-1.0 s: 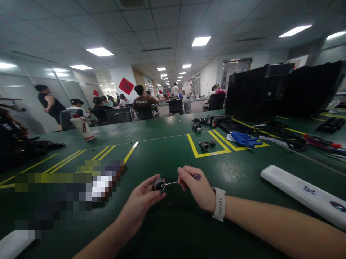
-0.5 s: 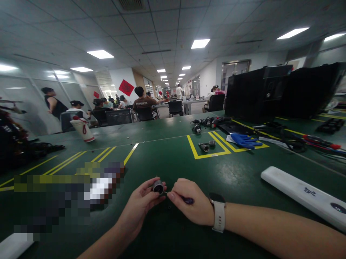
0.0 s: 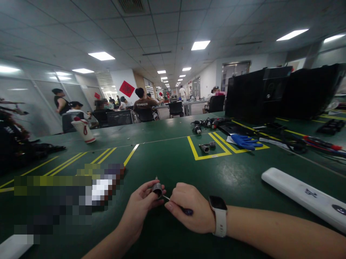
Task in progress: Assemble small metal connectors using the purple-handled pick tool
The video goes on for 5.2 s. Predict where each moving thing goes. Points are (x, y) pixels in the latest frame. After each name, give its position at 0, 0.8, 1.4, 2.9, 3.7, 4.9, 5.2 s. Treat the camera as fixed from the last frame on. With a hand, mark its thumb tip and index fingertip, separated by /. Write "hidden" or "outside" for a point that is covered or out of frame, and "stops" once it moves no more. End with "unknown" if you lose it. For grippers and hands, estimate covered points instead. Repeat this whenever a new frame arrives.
purple-handled pick tool: (178, 206) (189, 191) (185, 190) (176, 208) (175, 210) (187, 187) (187, 189)
right hand: (167, 206)/(178, 213) (174, 185)/(181, 205) (171, 186)/(180, 204) (168, 215)/(177, 220) (167, 218)/(174, 221) (168, 194)/(185, 209) (169, 197)/(185, 211)

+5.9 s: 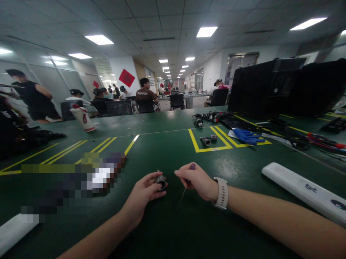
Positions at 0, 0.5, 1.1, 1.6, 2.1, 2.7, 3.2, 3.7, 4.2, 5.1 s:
purple-handled pick tool: (186, 185) (188, 178) (185, 184) (179, 193) (179, 195) (178, 198) (177, 196) (177, 195) (177, 195) (178, 177)
small metal connector: (161, 182) (161, 181) (162, 179) (162, 180) (162, 181) (160, 182) (161, 180) (161, 179) (161, 178) (156, 174)
left hand: (163, 185)/(162, 173) (163, 185)/(161, 173) (161, 184)/(162, 173) (162, 183)/(162, 172) (163, 181)/(162, 172) (163, 180)/(165, 172) (165, 184)/(164, 172) (163, 184)/(162, 171) (165, 183)/(160, 172) (158, 178)/(155, 169)
right hand: (174, 172)/(185, 187) (170, 179)/(182, 195) (180, 174)/(185, 191) (171, 194)/(181, 202) (170, 198)/(178, 205) (168, 204)/(176, 208) (167, 201)/(175, 206) (169, 199)/(176, 204) (168, 199)/(175, 203) (175, 170)/(174, 184)

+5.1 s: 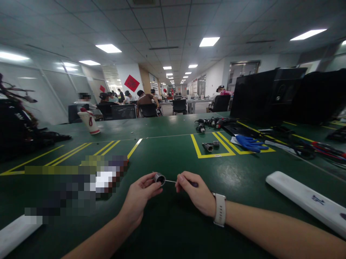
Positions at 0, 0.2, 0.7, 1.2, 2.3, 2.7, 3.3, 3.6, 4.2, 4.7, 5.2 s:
purple-handled pick tool: (181, 183) (181, 180) (181, 185) (180, 189) (170, 195) (169, 196) (169, 198) stops
right hand: (178, 176)/(177, 190) (180, 171)/(177, 185) (178, 176)/(177, 191) (176, 183)/(176, 197) (167, 208)/(168, 210) (167, 209)/(169, 212) (164, 213)/(170, 214) (163, 216)/(169, 217) (164, 216)/(170, 219) (164, 215)/(171, 218) (165, 213)/(171, 217)

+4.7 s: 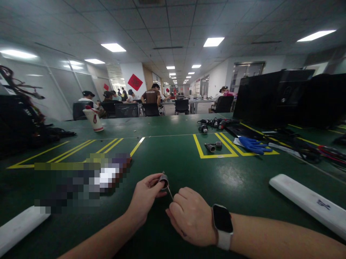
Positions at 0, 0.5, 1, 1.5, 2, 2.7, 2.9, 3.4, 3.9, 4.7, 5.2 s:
purple-handled pick tool: (172, 199) (173, 198) (175, 205) (192, 155) (208, 142) (193, 154) (183, 174) (183, 173) (186, 170) (192, 171) (188, 175)
small metal connector: (164, 181) (164, 182) (163, 182) (165, 159) (190, 149) (201, 149) stops
small metal connector: (211, 148) (211, 148) (211, 148) (211, 148) (202, 150) (187, 153) (173, 178) (171, 179) (176, 175) (166, 168) (167, 175)
left hand: (166, 180)/(165, 175) (168, 181)/(166, 175) (167, 179)/(166, 175) (168, 159)/(167, 155) (192, 149)/(191, 145) (182, 174)/(178, 159) (177, 186)/(180, 171) (174, 182)/(179, 171) (175, 186)/(184, 179) (165, 170)/(163, 165) (167, 174)/(165, 169)
right hand: (168, 213)/(174, 215) (169, 210)/(173, 214) (169, 216)/(175, 217) (189, 157)/(190, 159) (203, 148)/(205, 144) (188, 158)/(187, 155) (177, 178)/(175, 174) (177, 177)/(176, 176) (181, 173)/(179, 172) (186, 163)/(184, 176) (179, 168)/(179, 180)

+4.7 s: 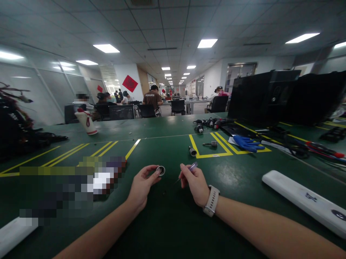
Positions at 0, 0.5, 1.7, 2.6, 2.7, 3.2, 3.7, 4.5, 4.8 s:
purple-handled pick tool: (187, 172) (183, 176) (178, 179) (177, 182) (177, 183) (177, 185) stops
small metal connector: (161, 170) (162, 177) (160, 174) (160, 177) (159, 178) stops
left hand: (161, 172)/(158, 167) (163, 176)/(160, 171) (158, 175)/(159, 167) (160, 179)/(160, 170) (160, 179)/(160, 170) (162, 179)/(161, 172) stops
right hand: (181, 164)/(179, 177) (174, 169)/(174, 181) (170, 174)/(170, 184) (169, 181)/(166, 185) (169, 183)/(165, 187) stops

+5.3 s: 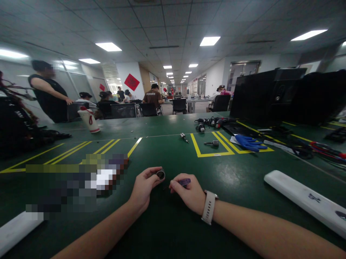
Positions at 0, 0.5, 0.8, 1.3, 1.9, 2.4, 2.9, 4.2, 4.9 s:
purple-handled pick tool: (180, 183) (179, 185) (181, 181) (178, 182) (175, 189) (175, 189) (174, 189) (190, 166) (188, 169)
right hand: (171, 181)/(170, 192) (171, 182)/(173, 194) (174, 178)/(174, 189) (171, 181)/(168, 187) (169, 187)/(167, 191) (169, 188)/(166, 192) (168, 188)/(164, 191) (182, 163)/(187, 175) (186, 163)/(183, 171)

